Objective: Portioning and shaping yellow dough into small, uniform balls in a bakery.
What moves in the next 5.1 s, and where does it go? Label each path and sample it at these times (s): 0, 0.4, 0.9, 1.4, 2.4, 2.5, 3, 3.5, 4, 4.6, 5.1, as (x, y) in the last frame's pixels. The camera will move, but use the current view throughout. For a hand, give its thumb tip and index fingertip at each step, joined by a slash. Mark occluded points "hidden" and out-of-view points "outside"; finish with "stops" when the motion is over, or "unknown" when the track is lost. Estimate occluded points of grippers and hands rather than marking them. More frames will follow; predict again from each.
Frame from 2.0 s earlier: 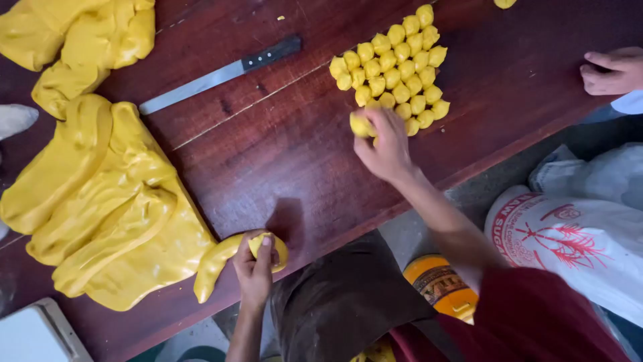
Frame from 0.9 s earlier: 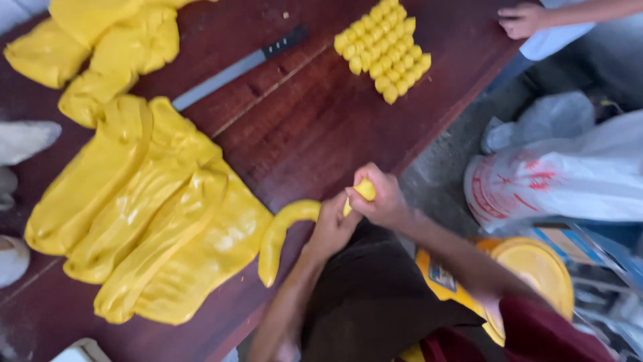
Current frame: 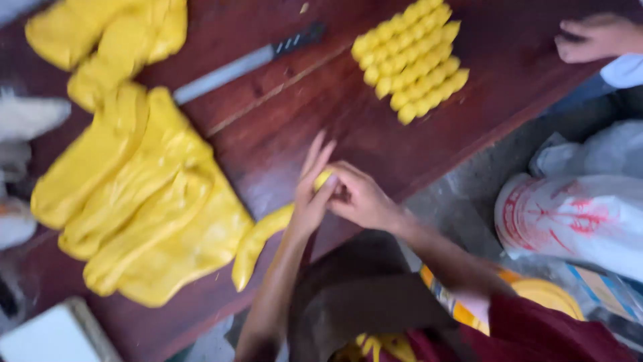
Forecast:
yellow dough rope: (273, 223) (241, 243) (251, 223) (273, 228) (261, 227) (269, 227) (281, 241) (235, 257) (256, 224) (255, 233) (246, 262)
small yellow dough ball: hidden (306, 237) (380, 137) (401, 103) (401, 103) hidden hidden hidden hidden hidden hidden
small yellow dough ball: hidden hidden hidden hidden (389, 145) (384, 120) hidden hidden hidden hidden hidden
small yellow dough ball: hidden hidden hidden hidden hidden hidden hidden (298, 231) (332, 82) hidden hidden
left hand: (334, 176)/(331, 142) (314, 243)/(314, 220) (305, 188)/(308, 186) (314, 183)/(305, 160) (291, 199)/(295, 200) (294, 191)/(298, 191) (316, 196)/(306, 165) (302, 245)/(301, 224) (280, 180)/(284, 179) (288, 171)/(278, 146) (304, 239)/(299, 216)
right hand: (326, 202)/(319, 172) (299, 233)/(306, 227) (372, 141)/(381, 127) (338, 191)/(340, 157) (380, 149)/(387, 137) (380, 124)/(390, 110) (317, 205)/(313, 185) (281, 232)/(288, 228) (332, 86)/(331, 69) (293, 188)/(284, 165) (287, 237)/(287, 224)

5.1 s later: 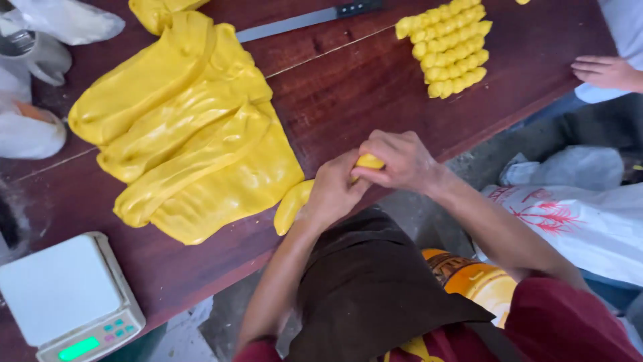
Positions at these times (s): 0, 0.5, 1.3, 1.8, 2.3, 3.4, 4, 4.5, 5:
yellow dough rope: (306, 191) (313, 165) (307, 156) (307, 161) (314, 155) (309, 177) (306, 157) (319, 166) (318, 194)
small yellow dough ball: (370, 161) (402, 120) hidden hidden hidden hidden hidden hidden hidden
small yellow dough ball: hidden hidden hidden (359, 135) (413, 53) hidden hidden hidden hidden
small yellow dough ball: hidden hidden hidden hidden hidden (366, 133) (404, 54) hidden hidden
left hand: (369, 177)/(369, 154) (327, 144)/(327, 142) (336, 113)/(326, 84) (356, 161)/(357, 151) (336, 135)/(337, 137) (362, 161)/(361, 151) (316, 133)/(317, 132) (347, 145)/(333, 105) (362, 182)/(366, 170)
right hand: (356, 170)/(364, 153) (382, 111)/(393, 107) (337, 135)/(333, 107) (337, 140)/(346, 133) (406, 60)/(415, 43) (340, 145)/(352, 136) (397, 62)/(411, 47) (341, 144)/(341, 129) (356, 155)/(366, 153)

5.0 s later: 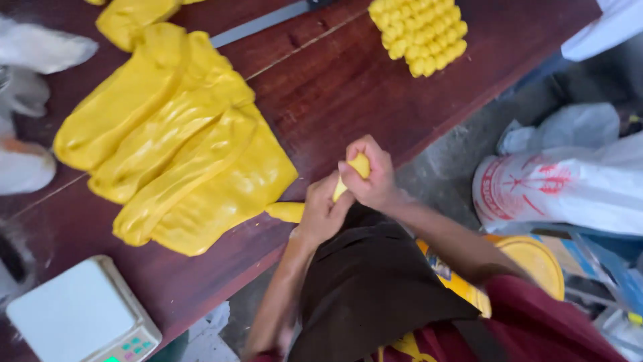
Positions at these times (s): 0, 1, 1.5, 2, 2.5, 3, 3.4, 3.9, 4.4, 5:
yellow dough rope: (309, 209) (315, 166) (287, 203) (307, 148) (338, 127) (317, 159) (352, 133) (350, 93) (327, 73) (353, 105)
small yellow dough ball: (359, 165) (403, 49) hidden hidden hidden hidden hidden hidden hidden hidden
small yellow dough ball: hidden hidden (319, 176) (397, 130) (413, 68) stops
left hand: (352, 191)/(354, 177) (328, 141)/(309, 122) (324, 186)/(324, 173) (318, 154)/(318, 146) (355, 119)/(337, 91) (303, 192)/(300, 169) (354, 167)/(349, 141) (362, 126)/(336, 94) (317, 114)/(280, 85) (341, 108)/(318, 83)
right hand: (342, 163)/(353, 159) (360, 129)/(360, 98) (305, 184)/(305, 171) (381, 126)/(390, 125) (404, 72)/(419, 52) (341, 145)/(334, 132) (360, 166)/(362, 139) (342, 107)/(350, 65) (288, 82)/(300, 39) (377, 120)/(374, 95)

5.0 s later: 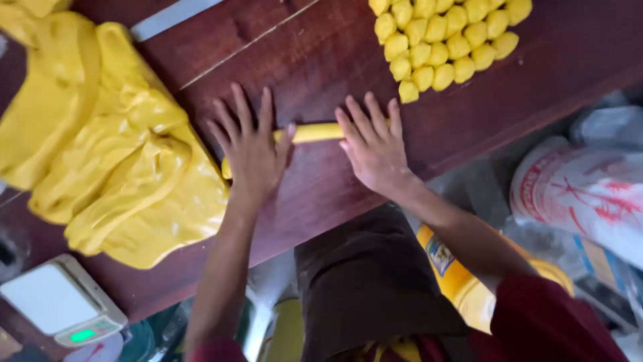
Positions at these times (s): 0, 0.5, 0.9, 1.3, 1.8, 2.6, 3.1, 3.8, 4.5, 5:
yellow dough rope: (311, 133) (315, 169) (264, 215) (228, 220) (269, 231) (248, 216) (232, 206) (323, 238) (322, 209) (323, 189)
small yellow dough ball: hidden hidden (319, 174) (216, 155) (102, 304) (76, 296) (81, 319) hidden hidden hidden
small yellow dough ball: hidden hidden hidden hidden hidden hidden hidden hidden (447, 104) (433, 138)
left hand: (295, 136)/(266, 100) (365, 158)/(358, 132) (311, 207)/(301, 183) (225, 218)/(221, 202) (250, 218)/(241, 203) (240, 195)/(233, 180) (228, 223)/(221, 207) (352, 240)/(353, 219) (298, 186)/(313, 193) (315, 159)/(329, 170)
right hand: (342, 153)/(341, 122) (376, 153)/(374, 129) (289, 189)/(293, 175) (198, 183)/(196, 176) (98, 322)/(65, 335) (73, 280)/(44, 279) (83, 324)/(66, 327) (356, 226)/(358, 223) (433, 105)/(435, 99) (425, 143)/(434, 125)

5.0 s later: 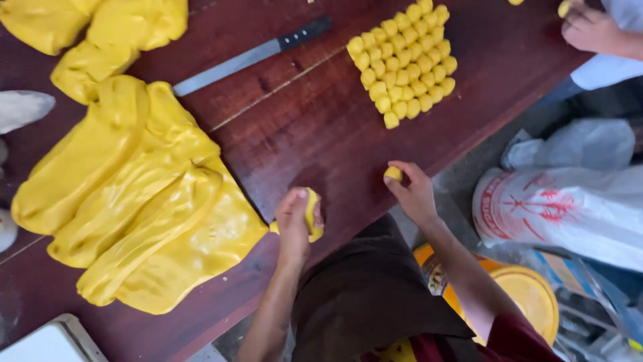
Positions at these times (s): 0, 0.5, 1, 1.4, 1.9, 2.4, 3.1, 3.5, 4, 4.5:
yellow dough rope: (310, 216) (306, 208) (324, 160) (293, 223) (330, 195) (303, 188) (323, 194) (337, 159) (305, 159) (297, 176)
small yellow dough ball: (393, 174) (352, 28) (339, 48) stops
small yellow dough ball: hidden hidden hidden (329, 203) (353, 134) (369, 32) (353, 39) stops
small yellow dough ball: hidden hidden hidden hidden hidden hidden (342, 187) (377, 120) (368, 23) (364, 36)
left hand: (302, 192)/(315, 200) (288, 190)/(299, 189) (335, 138)/(316, 95) (328, 219)/(325, 195) (342, 192)/(342, 186) (284, 171)/(286, 169) (343, 192)/(341, 173) (355, 176)/(356, 169) (297, 155)/(299, 155) (304, 168)/(297, 130)
right hand: (387, 178)/(392, 164) (347, 36)/(356, 17) (332, 160)/(339, 152) (315, 213)/(323, 192) (338, 137)/(350, 130) (367, 42)/(371, 22) (328, 191)/(333, 175) (359, 113)/(369, 109) (363, 43)/(367, 12) (300, 193)/(294, 173)

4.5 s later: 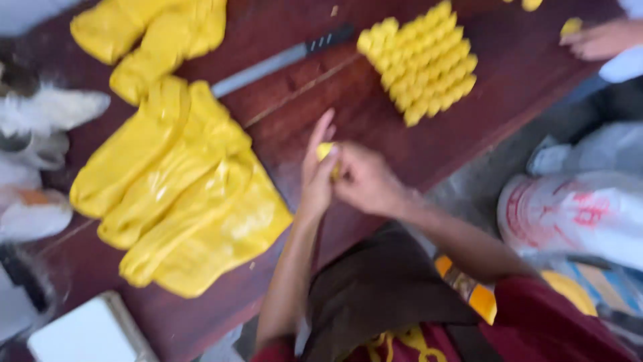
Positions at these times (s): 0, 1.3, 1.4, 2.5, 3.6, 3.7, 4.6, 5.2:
yellow dough rope: (329, 161) (310, 153) (314, 142) (431, 137) (319, 180) (323, 190) (342, 119) (367, 159)
small yellow dough ball: hidden (390, 32) (393, 27) (400, 23) stops
small yellow dough ball: hidden hidden hidden (412, 107) (411, 15) stops
small yellow dough ball: hidden hidden hidden hidden hidden (333, 200) outside (427, 16)
left hand: (336, 152)/(327, 117) (305, 140)/(303, 136) (309, 128)/(298, 114) (441, 137)/(445, 124) (326, 197)/(314, 162) (338, 195)/(330, 174) (341, 100)/(347, 101) (366, 168)/(366, 137)
right hand: (332, 177)/(326, 158) (396, 25)/(394, 12) (395, 32)/(397, 2) (398, 104)/(409, 99) (318, 182)/(316, 158) (324, 187)/(326, 174) (423, 12)/(421, 5) (359, 164)/(365, 141)

